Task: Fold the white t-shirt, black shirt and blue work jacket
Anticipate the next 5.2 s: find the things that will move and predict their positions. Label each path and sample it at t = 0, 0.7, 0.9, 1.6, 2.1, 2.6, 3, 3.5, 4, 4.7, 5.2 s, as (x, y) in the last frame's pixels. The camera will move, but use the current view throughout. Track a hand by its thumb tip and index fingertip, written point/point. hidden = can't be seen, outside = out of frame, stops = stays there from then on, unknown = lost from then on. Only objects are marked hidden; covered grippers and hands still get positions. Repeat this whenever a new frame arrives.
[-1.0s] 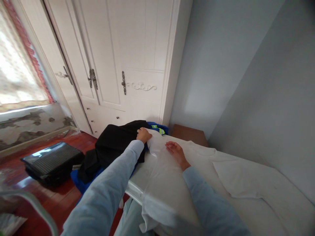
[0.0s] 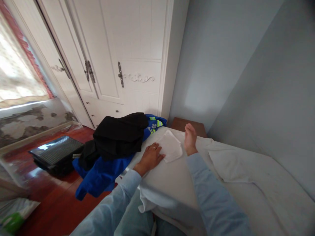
white t-shirt: (187, 174) (187, 173) (186, 174) (188, 175) (189, 176) (190, 177) (188, 176) (188, 175) (190, 177) (191, 181) (191, 181)
left hand: (164, 155)/(162, 148) (168, 151)/(166, 143) (167, 152)/(166, 144) (167, 152)/(165, 144) (167, 151)/(165, 143) (167, 151)/(165, 143) (167, 150)/(165, 143) (179, 153)/(178, 144) (184, 166)/(182, 154) (141, 199)/(135, 188) (147, 207)/(148, 206)
right hand: (186, 126)/(186, 123) (166, 143)/(164, 138) (166, 142)/(164, 139) (180, 147)/(179, 140) (175, 170)/(170, 160) (181, 174)/(176, 162) (182, 171)/(176, 160) (189, 154)/(187, 144) (194, 150)/(193, 144) outside/(208, 235) outside

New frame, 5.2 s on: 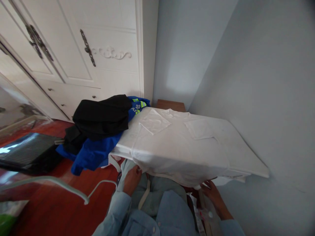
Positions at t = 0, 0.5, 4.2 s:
white t-shirt: (172, 146) (173, 147) (184, 144)
left hand: (140, 170)/(141, 170) (137, 176)/(136, 181) (134, 104)/(136, 109)
right hand: (201, 182)/(202, 179) (205, 183)/(202, 182) (250, 120)/(248, 121)

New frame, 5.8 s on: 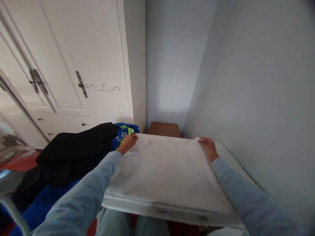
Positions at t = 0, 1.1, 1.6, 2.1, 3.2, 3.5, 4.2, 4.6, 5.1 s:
white t-shirt: (166, 170) (165, 167) (161, 166) (158, 170) (152, 172) (156, 168) (162, 167) stops
left hand: (138, 138)/(138, 140) (133, 132)/(133, 130) (141, 150)/(140, 143) (133, 181)/(133, 166) (134, 181)/(134, 167) (133, 180)/(134, 165) (135, 166)/(133, 167) (156, 166)/(152, 155) (154, 168)/(150, 156)
right hand: (198, 141)/(201, 140) (198, 141)/(201, 139) (185, 145)/(185, 139) (144, 143)/(138, 139) (144, 147)/(144, 142) (164, 161)/(163, 153) (204, 179)/(204, 166) (158, 156)/(158, 147) (162, 146)/(163, 139)

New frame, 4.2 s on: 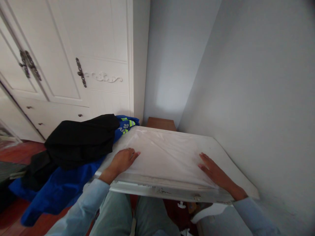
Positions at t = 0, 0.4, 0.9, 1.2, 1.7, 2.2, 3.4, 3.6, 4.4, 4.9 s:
left hand: (139, 153)/(136, 155) (157, 155)/(153, 145) (156, 156)/(151, 145) (156, 156)/(151, 145) (156, 155)/(151, 145) (155, 154)/(151, 145) (146, 147)/(147, 150) stops
right hand: (199, 165)/(198, 155) (159, 146)/(158, 139) (162, 138)/(162, 132) (146, 142)/(144, 138) (156, 157)/(153, 148) (207, 183)/(205, 171) (211, 184)/(208, 176) stops

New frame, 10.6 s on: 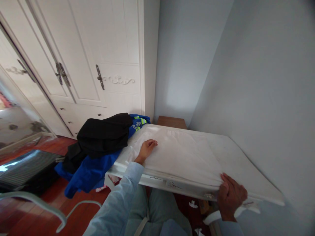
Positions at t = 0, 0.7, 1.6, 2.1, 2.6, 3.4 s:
white t-shirt: (174, 153) (174, 153) (165, 154) (184, 158) (216, 164) (215, 164)
left hand: (157, 142)/(157, 145) (157, 141)/(157, 145) (164, 176)/(161, 161) (173, 170)/(167, 158) (186, 180)/(182, 166) (205, 199)/(205, 186)
right hand: (225, 183)/(221, 176) (224, 183)/(221, 175) (168, 141)/(167, 134) (186, 142)/(186, 138) (218, 146)/(224, 148) (208, 145)/(209, 141)

